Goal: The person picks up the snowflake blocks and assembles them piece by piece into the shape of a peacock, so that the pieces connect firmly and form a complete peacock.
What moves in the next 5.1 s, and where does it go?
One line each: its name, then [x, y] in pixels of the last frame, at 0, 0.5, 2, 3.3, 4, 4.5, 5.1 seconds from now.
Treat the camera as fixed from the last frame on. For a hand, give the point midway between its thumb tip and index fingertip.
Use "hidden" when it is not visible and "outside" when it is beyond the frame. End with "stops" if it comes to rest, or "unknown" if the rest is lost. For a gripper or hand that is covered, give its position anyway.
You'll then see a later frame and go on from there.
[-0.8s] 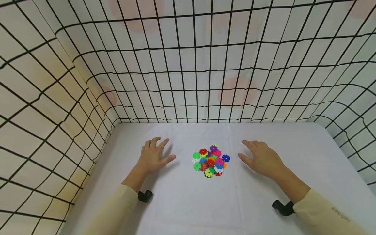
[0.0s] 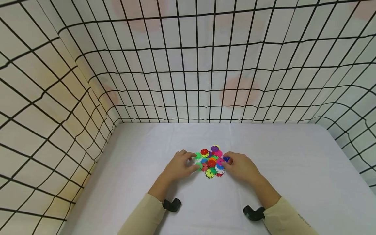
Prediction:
red snowflake block: [211, 163] [211, 163] [208, 160] [199, 153] [207, 159] stops
light blue snowflake block: [220, 166] [220, 166] hidden [220, 167] [218, 157] [215, 160] [215, 161]
left hand: [200, 161] [211, 163] [208, 162] [202, 154] [208, 157] [210, 158] [211, 159]
right hand: [225, 161] [223, 163] [217, 162] [220, 166] [220, 159] [217, 161] [218, 162]

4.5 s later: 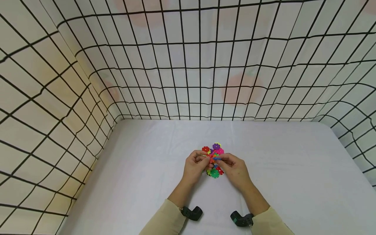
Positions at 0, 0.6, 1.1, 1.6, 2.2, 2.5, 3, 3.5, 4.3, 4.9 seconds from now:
brown snowflake block: hidden hidden hidden [227, 159] [224, 154] [218, 157] [217, 157] [217, 158] hidden hidden
white snowflake block: [222, 168] [222, 168] [222, 168] [222, 168] [222, 168] [222, 168] [222, 168] [222, 166] [223, 161] [219, 158]
right hand: [219, 159] [219, 160] [225, 157] [226, 157] [225, 154] [221, 157] [221, 158] [220, 159] [222, 161] [220, 158]

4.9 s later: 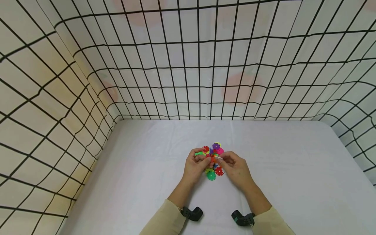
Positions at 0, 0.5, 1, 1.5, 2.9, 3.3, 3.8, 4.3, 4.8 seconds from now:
white snowflake block: [219, 158] [218, 159] [219, 160] [216, 155] [215, 152] [215, 152] [215, 153] [213, 152] [218, 159]
light green snowflake block: [219, 162] [219, 162] [219, 162] [219, 162] [219, 162] [219, 162] [219, 162] [221, 163] [226, 151]
right hand: [220, 158] [220, 160] [221, 161] [221, 159] [222, 156] [222, 157] [221, 158] [223, 163] [227, 151]

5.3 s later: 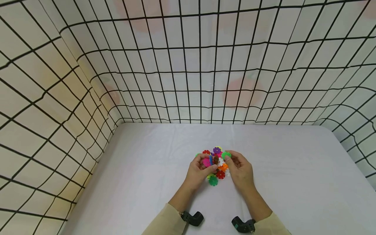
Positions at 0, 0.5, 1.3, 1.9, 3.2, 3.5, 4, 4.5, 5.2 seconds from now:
pink snowflake block: [206, 162] [209, 161] [209, 161] [208, 163] [204, 162] [203, 161] [203, 161] [202, 161] [197, 162]
light blue snowflake block: [211, 160] [214, 160] [214, 160] [213, 161] [207, 158] [207, 158] [206, 158] [206, 158] [199, 157]
brown snowflake block: [216, 160] [218, 162] [217, 162] [217, 164] hidden hidden hidden hidden [205, 156]
white snowflake block: [221, 162] [221, 167] [220, 167] [220, 168] [217, 162] [217, 161] [216, 161] [216, 161] [209, 156]
light green snowflake block: [226, 155] [225, 157] [224, 157] [223, 159] [214, 152] [213, 152] [214, 152] [213, 152] [203, 149]
dark blue snowflake block: hidden hidden hidden hidden [229, 160] [226, 156] [222, 158] [220, 159] [213, 152]
left hand: [217, 161] [217, 162] [217, 162] [217, 164] [214, 158] [214, 158] [213, 158] [213, 158] [208, 154]
right hand: [228, 155] [227, 154] [226, 155] [225, 157] [232, 159] [229, 155] [225, 158] [224, 159] [216, 167]

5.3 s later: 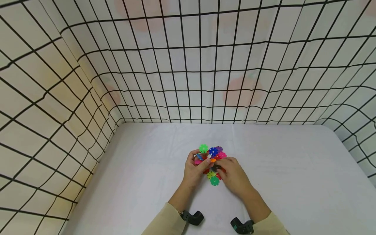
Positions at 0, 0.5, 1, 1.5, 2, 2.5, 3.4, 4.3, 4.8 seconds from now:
red snowflake block: [206, 159] [206, 161] [206, 161] [207, 162] [206, 161] [206, 162] [206, 165] stops
pink snowflake block: [197, 161] [199, 163] [199, 163] [200, 164] [199, 163] [195, 156] [208, 161] stops
light blue snowflake block: [199, 157] [200, 157] [201, 158] [201, 159] [200, 158] [199, 152] [213, 160] [216, 163] [215, 163]
light green snowflake block: [203, 148] [203, 151] [204, 151] [204, 152] [205, 151] [205, 146] [221, 162] [223, 167] [222, 167]
dark blue snowflake block: [213, 151] [213, 151] [214, 152] [214, 154] [215, 153] [213, 155] [217, 170] [218, 174] [217, 175]
teal green snowflake block: hidden [217, 165] hidden hidden hidden [220, 165] [227, 153] [222, 158] [219, 159]
left hand: [209, 155] [212, 155] [212, 156] [213, 157] [210, 156] [205, 151] [218, 160] stops
right hand: [217, 167] [222, 158] [223, 157] [222, 158] [222, 158] [219, 164] [232, 152] [226, 155] [224, 154]

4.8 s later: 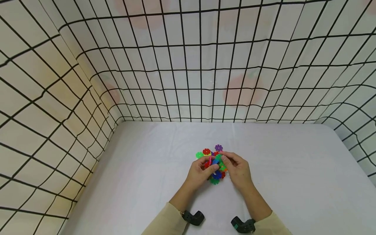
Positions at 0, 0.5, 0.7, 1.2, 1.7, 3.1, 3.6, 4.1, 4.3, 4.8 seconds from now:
red snowflake block: [207, 166] hidden hidden hidden [210, 169] [209, 168] [207, 167] [195, 161] [193, 160] [199, 160]
pink snowflake block: [210, 161] [200, 152] [204, 151] [212, 157] [218, 163] [216, 164] [214, 162] [196, 154] [192, 154] [196, 149]
light blue snowflake block: [215, 162] [206, 153] [209, 156] [215, 161] [223, 167] [221, 168] [219, 168] [199, 155] [196, 154] hidden
white snowflake block: hidden hidden [208, 165] [211, 172] hidden hidden hidden [199, 165] [198, 163] [204, 159]
orange snowflake block: hidden hidden [204, 166] hidden hidden hidden hidden [195, 167] [195, 166] [200, 162]
light green snowflake block: [222, 166] [214, 157] [216, 160] [221, 169] [223, 175] [222, 176] [222, 177] [207, 160] [205, 156] [209, 151]
dark blue snowflake block: [217, 174] [213, 168] [213, 170] [214, 178] [216, 181] [214, 183] [213, 183] [204, 171] [205, 167] [210, 161]
teal green snowflake block: [219, 158] [208, 149] [212, 150] [219, 159] [226, 165] [223, 168] [222, 169] [203, 150] [199, 148] [202, 145]
white snowflake block: hidden hidden hidden hidden [223, 157] [217, 158] [216, 157] [193, 148] [189, 148] hidden
left hand: [220, 161] [210, 151] [210, 152] [217, 158] [223, 164] [221, 165] [219, 164] [199, 153] [196, 151] [200, 149]
right hand: [224, 153] [224, 161] [223, 164] [227, 159] [228, 153] [223, 156] [222, 155] [217, 163] [211, 169] [212, 171]

